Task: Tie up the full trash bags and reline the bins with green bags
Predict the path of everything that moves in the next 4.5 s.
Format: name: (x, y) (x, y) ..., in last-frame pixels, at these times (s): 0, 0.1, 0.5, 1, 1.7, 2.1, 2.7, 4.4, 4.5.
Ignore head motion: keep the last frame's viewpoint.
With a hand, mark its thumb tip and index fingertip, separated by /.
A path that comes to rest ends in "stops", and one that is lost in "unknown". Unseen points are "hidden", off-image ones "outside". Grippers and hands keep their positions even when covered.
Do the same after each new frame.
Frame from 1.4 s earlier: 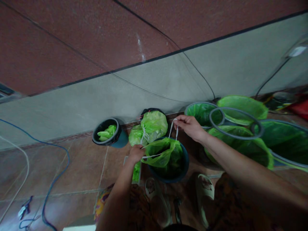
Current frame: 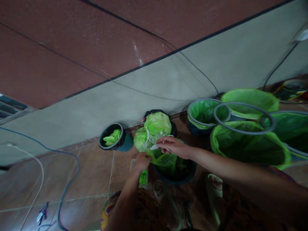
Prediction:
green trash bag with white drawstring: (167, 163) (166, 162) (168, 161) (169, 160) (171, 160) (174, 158) (175, 158) (177, 161) (177, 161)
right hand: (158, 147)/(157, 146) (157, 149)/(157, 150) (157, 150)/(157, 150) (156, 152)/(157, 153) (167, 135)/(163, 133) (161, 136)/(165, 141) (188, 142)/(188, 136) (172, 144)/(167, 145) (172, 145)/(166, 146)

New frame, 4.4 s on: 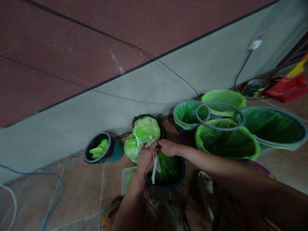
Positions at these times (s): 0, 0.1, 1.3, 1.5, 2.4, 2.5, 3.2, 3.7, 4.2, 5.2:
left hand: (157, 151)/(161, 146) (156, 151)/(160, 147) (155, 148)/(158, 148) (155, 148)/(158, 150) (155, 149)/(154, 156) (156, 146)/(156, 152) (160, 146)/(162, 150) (158, 147)/(157, 148) (157, 150)/(157, 149) (157, 149)/(155, 150)
right hand: (160, 149)/(155, 151) (160, 151)/(155, 153) (168, 131)/(164, 128) (163, 143)/(154, 141) (166, 146)/(166, 148) (164, 145)/(163, 148) (158, 138)/(152, 136) (160, 147)/(159, 149) (164, 147)/(159, 149) (164, 145)/(162, 147)

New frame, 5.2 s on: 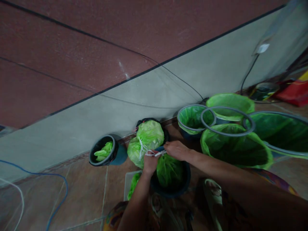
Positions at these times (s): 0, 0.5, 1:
left hand: (161, 153)/(159, 154) (161, 165)/(159, 156) (171, 164)/(164, 168)
right hand: (168, 149)/(166, 151) (173, 157)/(168, 152) (172, 169)/(165, 164)

